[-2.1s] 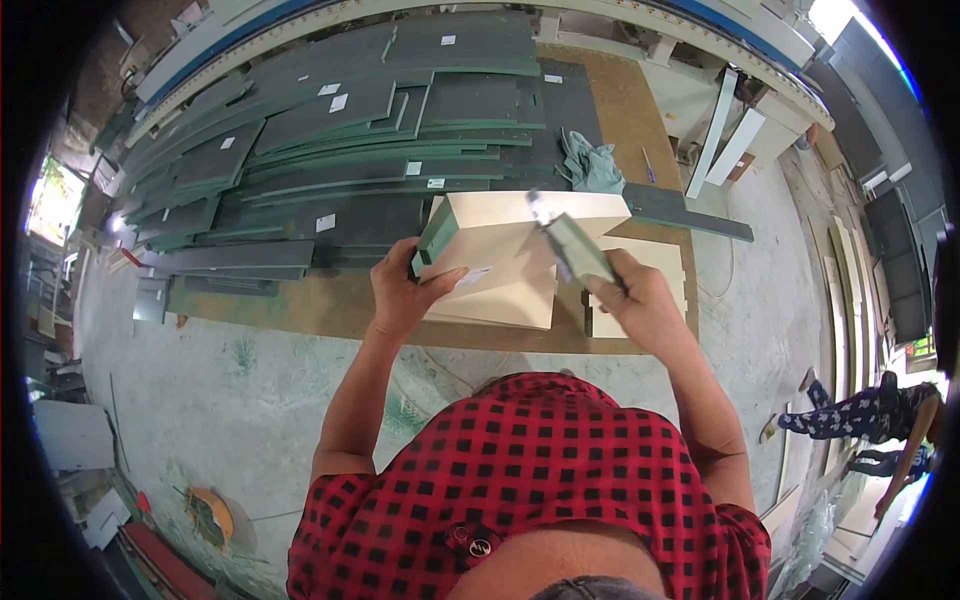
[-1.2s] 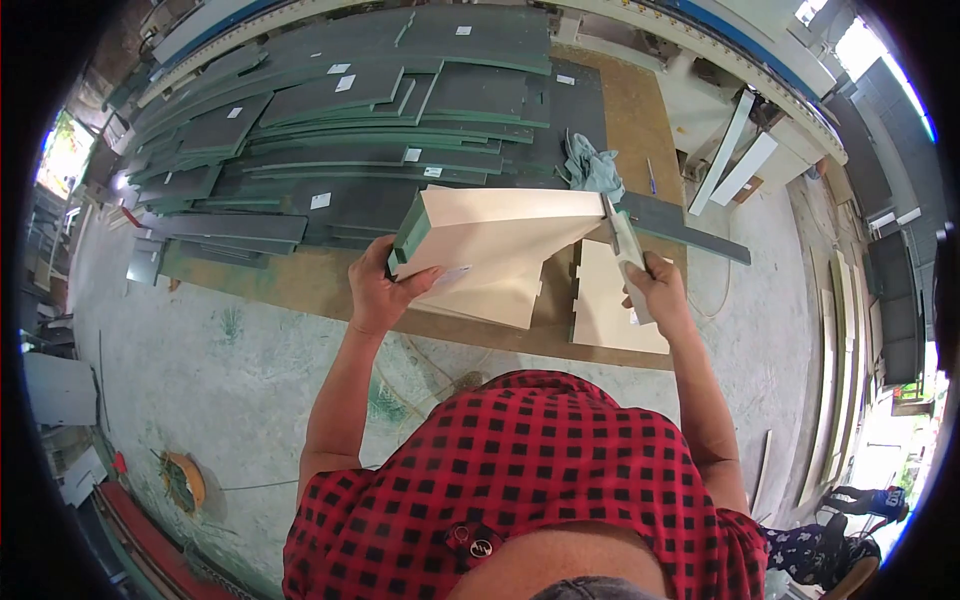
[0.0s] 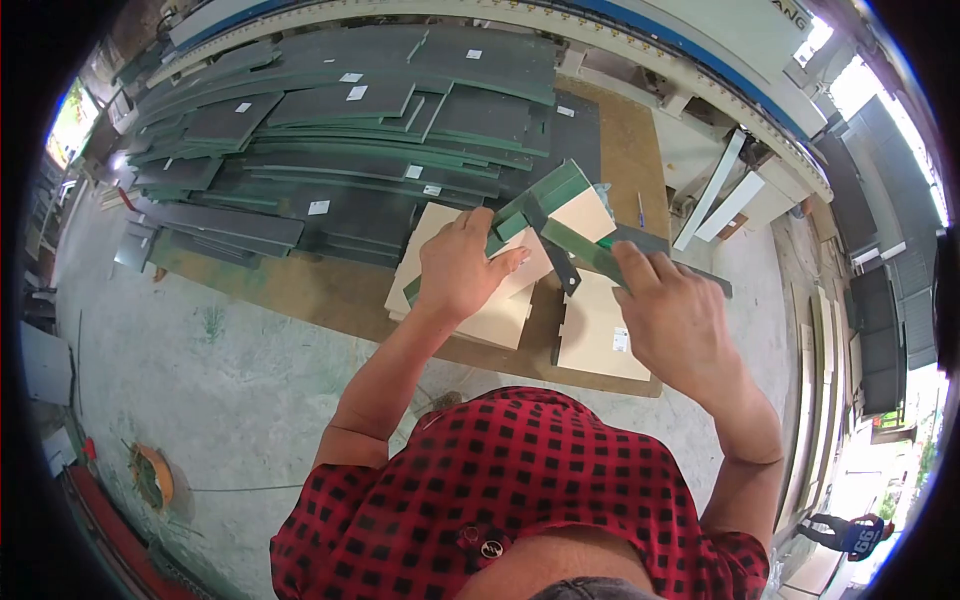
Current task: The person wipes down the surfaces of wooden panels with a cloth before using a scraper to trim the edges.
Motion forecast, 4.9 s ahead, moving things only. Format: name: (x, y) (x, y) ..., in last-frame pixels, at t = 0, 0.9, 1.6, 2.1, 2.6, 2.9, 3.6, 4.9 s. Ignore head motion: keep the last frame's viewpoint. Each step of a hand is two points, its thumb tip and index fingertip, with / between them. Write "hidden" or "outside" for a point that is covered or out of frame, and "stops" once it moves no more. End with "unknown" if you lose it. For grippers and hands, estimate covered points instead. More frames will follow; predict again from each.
scraper with wooden block handle: (578, 247) (627, 223) (630, 241) (618, 272) (569, 293) (551, 297) (550, 293) (533, 313)
beige notched wooden panel: (537, 232) (538, 236) (534, 241) (497, 259) (434, 262) (431, 268) (426, 266) (414, 270)
left hand: (525, 253)/(493, 231) (532, 257)/(496, 221) (501, 269)/(475, 241) (447, 282)/(428, 255) (377, 298)/(348, 266) (372, 302)/(358, 272) (358, 302)/(351, 271) (350, 301)/(342, 269)
right hand: (638, 297)/(630, 254) (671, 277)/(667, 233) (650, 281)/(649, 256) (624, 285)/(617, 277) (583, 293)/(565, 292) (564, 298)/(545, 294) (561, 309)/(545, 301) (541, 321)/(528, 320)

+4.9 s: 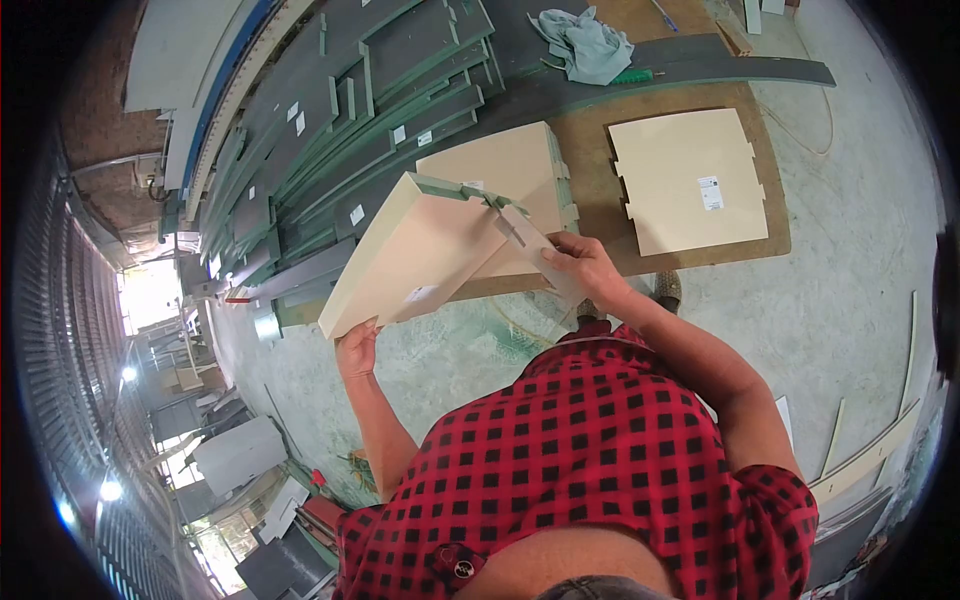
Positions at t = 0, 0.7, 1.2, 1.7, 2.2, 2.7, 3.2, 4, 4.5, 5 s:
scraper with wooden block handle: (534, 246) (535, 246) (552, 251) (521, 174) (510, 172) (699, 151) (787, 189) (772, 175) (768, 176) (769, 151)
beige notched wooden panel: (417, 252) (415, 255) (418, 251) (415, 258) (407, 248) (543, 203) (693, 199) (691, 183) (693, 180) (685, 189)
left hand: (368, 323)/(354, 297) (367, 321)/(356, 300) (364, 321)/(353, 298) (374, 324)/(356, 301) (365, 307)/(361, 289) (481, 219)/(465, 203) (642, 177)/(633, 175) (654, 162)/(643, 168) (649, 162)/(634, 172) (515, 199)/(482, 182)
right hand: (544, 253)/(537, 253) (545, 251)/(537, 245) (561, 256)/(554, 253) (507, 212)/(500, 188) (488, 205)/(492, 193) (676, 173)/(678, 172) (775, 197)/(774, 196) (763, 180)/(764, 184) (760, 180)/(762, 181) (757, 172)/(757, 167)

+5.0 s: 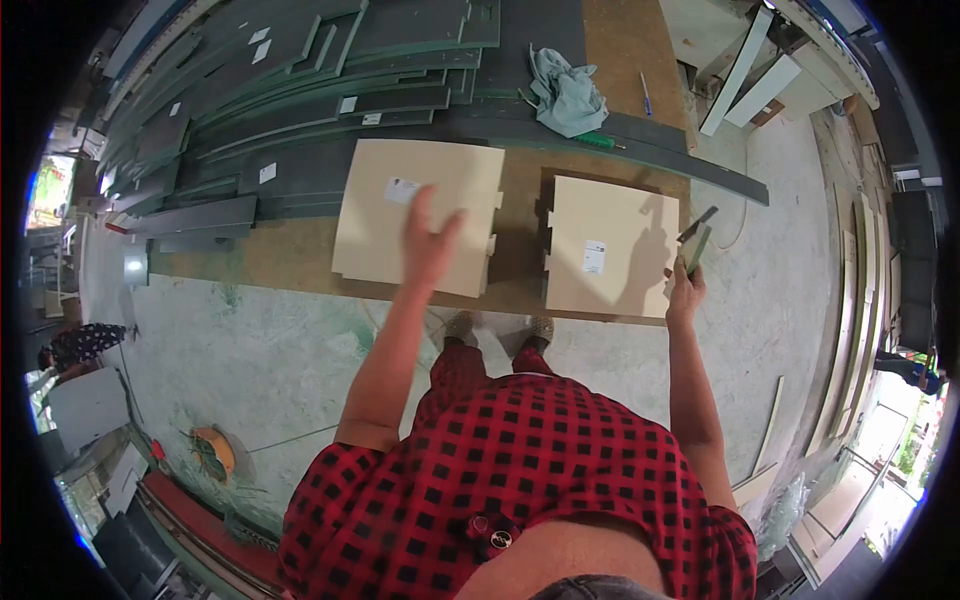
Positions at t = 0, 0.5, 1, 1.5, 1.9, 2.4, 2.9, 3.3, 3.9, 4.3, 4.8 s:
scraper with wooden block handle: (696, 246) (519, 254) (479, 265) (483, 293) (525, 252) (497, 117) (340, 226) (279, 252) (386, 224) (347, 229) (336, 236)
beige notched wooden panel: (417, 214) (420, 213) (420, 211) (417, 231) (408, 245) (395, 175) (392, 166) (404, 169) stops
left hand: (462, 217)/(432, 188) (351, 246)/(346, 242) (359, 254)/(353, 252) (357, 285)/(344, 268) (306, 281)/(315, 256) (310, 220)/(295, 193) (310, 214)/(307, 185) (302, 211)/(300, 187) (313, 217)/(309, 188) (309, 215)/(306, 190) (309, 210)/(307, 185)
right hand: (679, 259)/(679, 255) (497, 276)/(499, 266) (460, 283)/(464, 272) (461, 308)/(466, 297) (490, 274)/(498, 253) (464, 151)/(475, 153) (354, 274)/(369, 249) (304, 290)/(310, 270) (393, 269)/(406, 255) (371, 272)/(381, 253) (362, 279)/(369, 262)

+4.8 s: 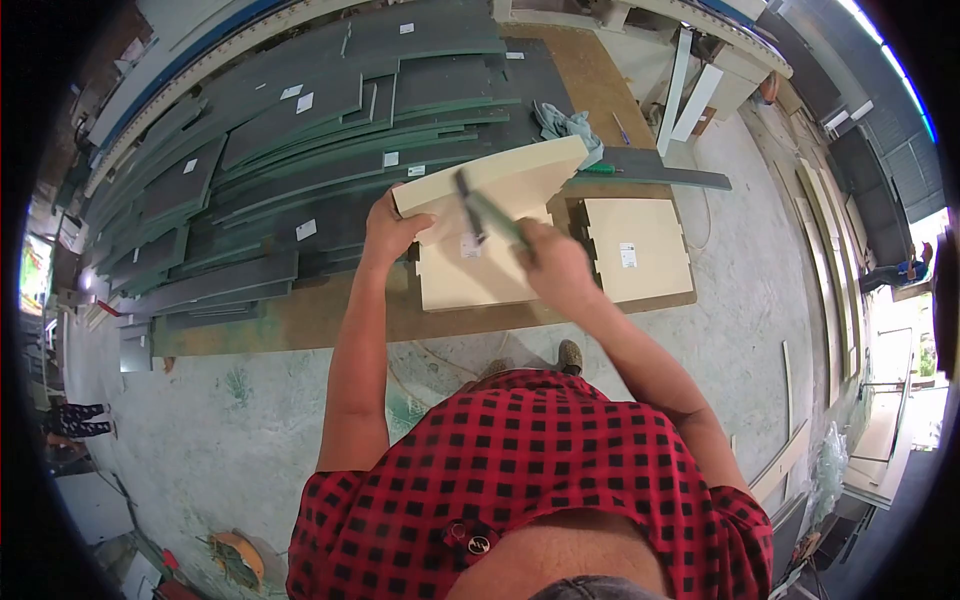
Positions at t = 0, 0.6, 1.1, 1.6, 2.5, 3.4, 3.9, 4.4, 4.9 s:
scraper with wooden block handle: (492, 217) (598, 189) (527, 202) (627, 220) (594, 214) (588, 213) (578, 226) (602, 221) (623, 242)
beige notched wooden panel: (492, 186) (485, 186) (483, 185) (489, 185) (476, 197) (469, 194) (468, 196) (484, 199) (525, 246)
left hand: (430, 217)/(420, 197) (431, 215)/(422, 196) (430, 214)/(419, 196) (433, 215)/(422, 194) (429, 227)/(415, 202) (420, 223)/(408, 200) (416, 225)/(406, 203) (438, 232)/(421, 206) (465, 308)/(454, 280)
right hand: (520, 250)/(526, 235) (600, 219)/(607, 208) (544, 236)/(549, 218) (636, 216)/(617, 221) (606, 211)/(588, 226) (601, 212)/(583, 224) (589, 221)/(574, 232) (602, 219)/(592, 225) (634, 239)/(609, 240)

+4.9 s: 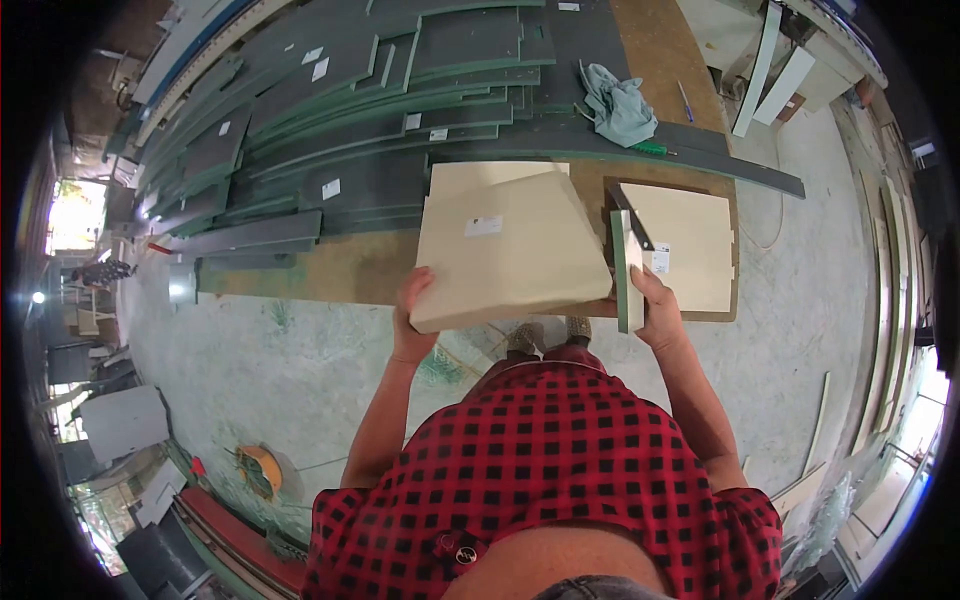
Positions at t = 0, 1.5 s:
scraper with wooden block handle: (627, 264) (582, 287)
beige notched wooden panel: (507, 252) (499, 271)
left hand: (442, 305)/(430, 278) (438, 278)/(444, 286)
right hand: (639, 265)/(613, 257) (582, 281)/(576, 275)

